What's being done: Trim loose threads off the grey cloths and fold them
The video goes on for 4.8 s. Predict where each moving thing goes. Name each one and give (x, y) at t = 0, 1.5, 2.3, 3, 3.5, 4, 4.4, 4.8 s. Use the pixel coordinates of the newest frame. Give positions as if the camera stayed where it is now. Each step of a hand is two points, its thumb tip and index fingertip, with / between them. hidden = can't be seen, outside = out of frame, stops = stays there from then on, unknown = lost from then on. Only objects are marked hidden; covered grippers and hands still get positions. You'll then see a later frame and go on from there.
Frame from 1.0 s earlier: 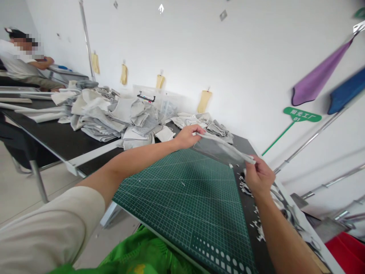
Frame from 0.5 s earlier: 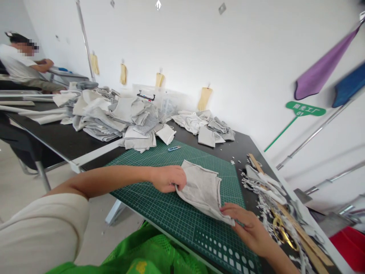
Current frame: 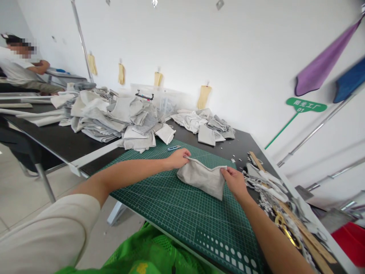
grey cloth: (202, 178) (201, 170) (199, 177) (195, 169) (197, 175) stops
right hand: (222, 170)/(218, 171) (199, 173)/(201, 167) (201, 169)/(205, 170) (201, 171)/(200, 169) (196, 158)/(200, 161) (200, 157)/(202, 163) (203, 156)/(201, 156) (205, 153)/(202, 153)

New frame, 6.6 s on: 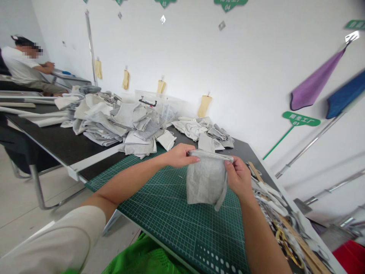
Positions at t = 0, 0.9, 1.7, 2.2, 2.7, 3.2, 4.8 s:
grey cloth: (206, 178) (194, 184) (195, 179) (196, 175) (195, 176) (194, 179) (197, 184)
left hand: (199, 161)/(192, 161) (192, 174)/(193, 173) (191, 173)/(191, 172) (191, 171)/(191, 170) (190, 168)/(190, 168) (190, 168)/(192, 167) (185, 173)/(192, 173)
right hand: (226, 161)/(224, 160) (205, 172)/(204, 170) (201, 175)/(200, 171) (203, 174)/(204, 172) unknown

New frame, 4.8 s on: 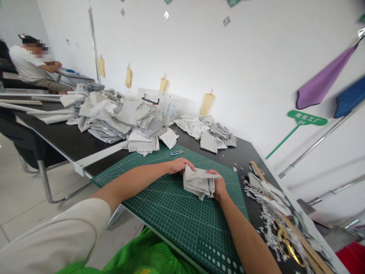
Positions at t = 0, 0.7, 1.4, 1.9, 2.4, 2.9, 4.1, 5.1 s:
grey cloth: (199, 182) (201, 174) (203, 167) (197, 169) (179, 128) (169, 137) (154, 161) (151, 157)
left hand: (188, 171)/(194, 170) (192, 165)/(197, 160) (197, 169)/(199, 166) (188, 168)/(186, 168) (177, 133)/(178, 134) (172, 142)/(171, 144) (157, 170)/(153, 179) (176, 164)/(175, 161)
right hand: (209, 174)/(208, 175) (210, 172)/(213, 164) (205, 170)/(205, 167) (200, 171)/(201, 169) (201, 171)/(201, 173) stops

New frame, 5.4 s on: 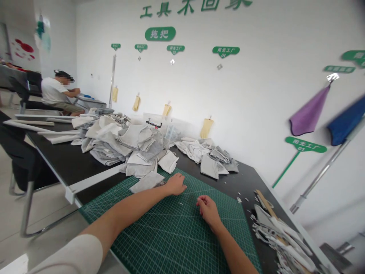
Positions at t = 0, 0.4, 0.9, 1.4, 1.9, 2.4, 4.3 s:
grey cloth: (209, 167) (209, 167) (209, 167) (208, 165) (202, 173) (208, 175) (218, 188)
left hand: (187, 187)/(185, 180) (188, 190)/(188, 183) (188, 189)/(186, 185) (188, 189)/(186, 185) (187, 188)/(188, 183) (210, 182)/(206, 164) (222, 195)/(221, 174)
right hand: (199, 198)/(197, 200) (205, 183)/(206, 182) (201, 174)/(203, 175) (201, 172)/(202, 173) (208, 177)/(208, 173) (216, 179)/(213, 173) unknown

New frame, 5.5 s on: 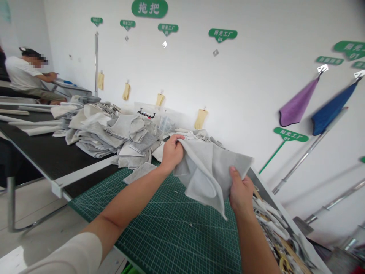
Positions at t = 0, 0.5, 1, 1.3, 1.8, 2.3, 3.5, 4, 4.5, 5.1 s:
grey cloth: (209, 172) (216, 179) (200, 177) (209, 190) (212, 176) (210, 183) (205, 171) (203, 174) (206, 168) (210, 174)
left hand: (180, 143)/(185, 139) (185, 147)/(188, 144) (181, 144)/(182, 146) (180, 150)/(182, 150) (189, 151)/(193, 148) (185, 140)/(187, 140) (176, 136)/(175, 121) (177, 133)/(179, 134) (178, 134)/(179, 129) (183, 137)/(184, 137)
right hand: (232, 167)/(229, 166) (248, 167)/(242, 167) (228, 179)/(232, 191) (241, 174)/(240, 181) (236, 171)/(236, 179) unknown

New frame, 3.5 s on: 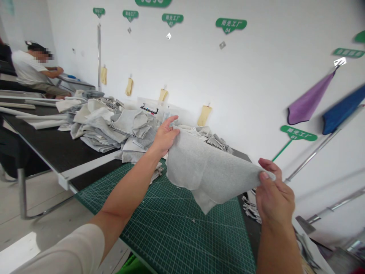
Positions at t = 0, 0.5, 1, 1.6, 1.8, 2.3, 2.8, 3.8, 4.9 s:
grey cloth: (210, 169) (208, 172) (211, 166) (216, 172) (215, 178) (240, 187) (225, 180) (217, 178) (208, 178)
left hand: (181, 132)/(179, 117) (182, 129)/(183, 130) (183, 130)/(184, 125) (188, 133)/(189, 133) (184, 130)/(186, 136) (178, 127)/(181, 132) (182, 132)/(183, 134) (188, 135)/(190, 134) (192, 146)/(194, 141)
right hand: (262, 173)/(259, 168) (256, 170)/(255, 168) (262, 174)/(263, 171) (261, 173)/(259, 176) (275, 180)/(276, 183) (303, 208)/(296, 204) unknown

